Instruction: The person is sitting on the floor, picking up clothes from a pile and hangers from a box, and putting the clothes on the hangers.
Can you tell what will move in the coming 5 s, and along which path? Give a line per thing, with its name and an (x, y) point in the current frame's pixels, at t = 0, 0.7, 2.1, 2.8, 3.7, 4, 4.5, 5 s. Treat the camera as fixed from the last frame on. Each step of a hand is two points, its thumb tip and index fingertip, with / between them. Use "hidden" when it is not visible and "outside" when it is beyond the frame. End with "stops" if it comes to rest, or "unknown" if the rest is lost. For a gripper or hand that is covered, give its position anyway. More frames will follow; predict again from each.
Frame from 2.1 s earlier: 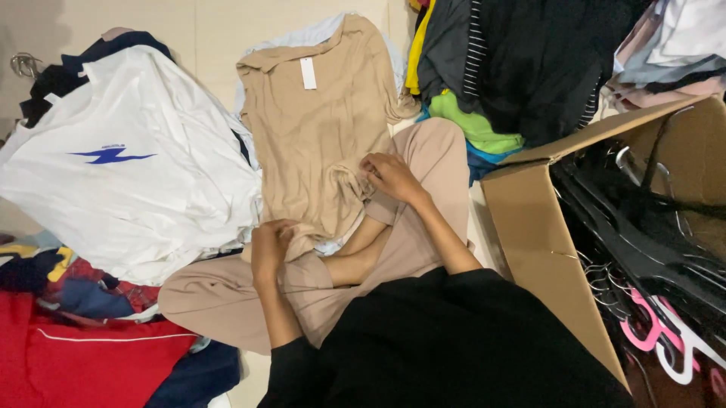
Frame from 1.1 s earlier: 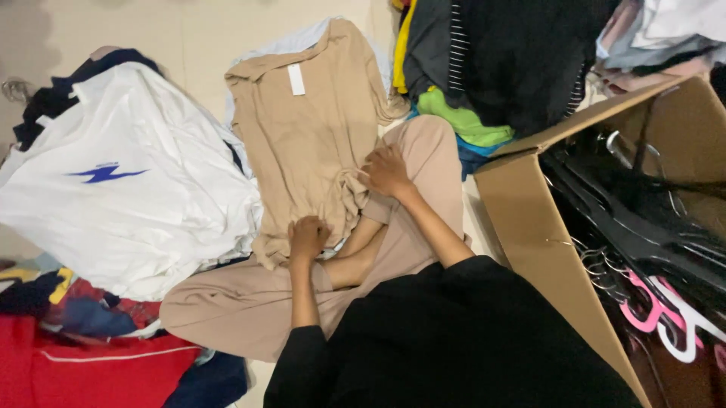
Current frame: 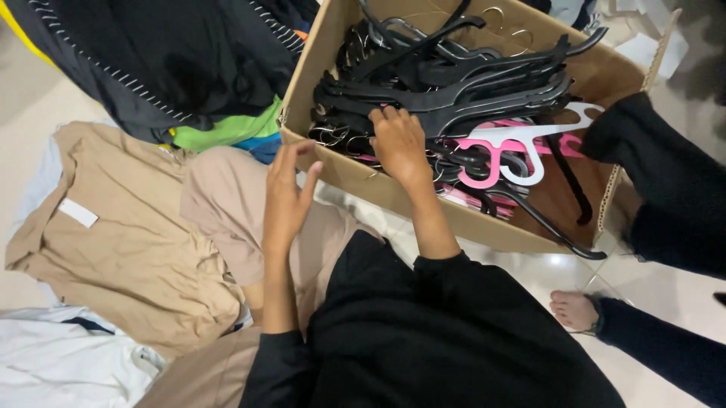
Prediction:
beige top with white tag: (125, 238) (125, 238) (119, 271) (93, 289) (57, 294) (81, 273) (65, 283) (41, 292)
black plastic hanger with metal hook: (437, 116) (446, 100) (123, 321) (129, 305) (108, 271) (117, 259) (125, 258) (128, 237)
left hand: (322, 165)/(317, 144) (314, 150)/(303, 126) (243, 314)/(219, 310) (144, 350)/(145, 340) (142, 347)/(125, 359) (184, 337)/(152, 341) (135, 354)/(142, 352) (55, 376)/(71, 376)
right hand: (376, 142)/(373, 118) (408, 129)/(393, 113) (119, 306)/(140, 295) (171, 308)/(131, 286) (132, 271)/(116, 251) (142, 261)/(126, 243) (145, 257)/(134, 239) (146, 232)/(136, 221)

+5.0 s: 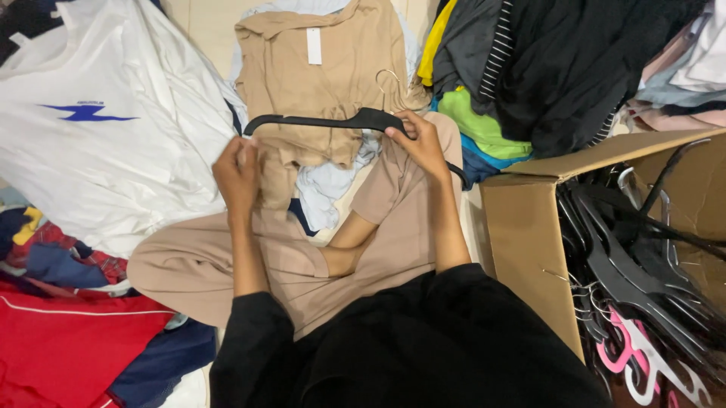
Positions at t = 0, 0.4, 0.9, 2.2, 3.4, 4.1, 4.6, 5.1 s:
beige top with white tag: (318, 91) (319, 93) (318, 97) (315, 97) (310, 98) (312, 112) stops
black plastic hanger with metal hook: (374, 119) (368, 158) (343, 186) (338, 171) (341, 181) (345, 169) stops
left hand: (251, 143)/(255, 155) (267, 172)/(269, 179) (256, 173)/(261, 180) (307, 197)/(317, 188) (283, 165)/(274, 158) (332, 212)/(334, 185) (351, 207)/(358, 190) (295, 207)/(309, 188)
right hand: (388, 131)/(391, 117) (380, 166)/(378, 146) (352, 196)/(343, 174) (343, 179)/(337, 140) (370, 180)/(358, 137) (359, 166)/(352, 125) (357, 171)/(357, 142) (366, 173)/(373, 153)

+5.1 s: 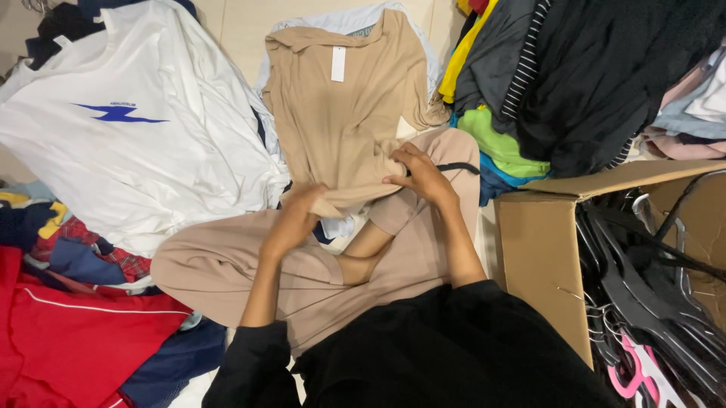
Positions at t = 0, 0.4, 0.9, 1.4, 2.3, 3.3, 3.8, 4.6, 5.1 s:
beige top with white tag: (343, 119) (340, 147) (339, 146) (341, 145) (334, 150) (337, 140) (342, 148) (341, 155) (337, 160)
black plastic hanger with metal hook: (365, 181) (363, 180) (362, 185) (362, 177) (362, 175) (361, 175) (356, 172) (351, 173) (348, 176)
left hand: (314, 209)/(330, 193) (352, 238)/(355, 201) (361, 175)/(364, 174) (322, 180)/(326, 183) (362, 162)/(359, 160) (357, 154)/(354, 157) (332, 171)/(322, 163) (350, 151)/(338, 138) (378, 169)/(380, 166)
right hand: (385, 181)/(392, 163) (381, 182)/(379, 158) (379, 182)/(373, 158) (386, 177)/(380, 141) (385, 173)/(379, 137) (389, 173)/(382, 156) (393, 172)/(384, 140) (391, 170)/(373, 149) (389, 171)/(385, 140)

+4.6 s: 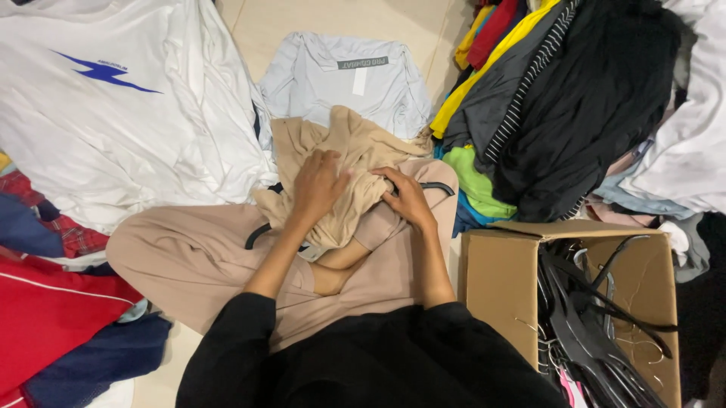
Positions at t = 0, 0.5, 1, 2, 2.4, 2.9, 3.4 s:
beige top with white tag: (338, 172) (334, 176) (334, 178) (325, 156) (331, 161) (331, 151) (330, 148)
black plastic hanger with metal hook: (345, 190) (340, 194) (356, 180) (352, 155) (358, 149) (357, 144) (356, 143)
left hand: (348, 170)/(338, 156) (373, 191)/(374, 189) (289, 192)/(272, 193) (181, 163)/(198, 165) (251, 182)/(263, 190) (257, 192)/(242, 151) (279, 183)/(256, 175)
right hand: (383, 194)/(371, 171) (380, 195)/(381, 166) (373, 188)/(380, 153) (393, 161)/(410, 137) (384, 161)/(401, 137) (395, 155)/(412, 138) (393, 156)/(412, 137)

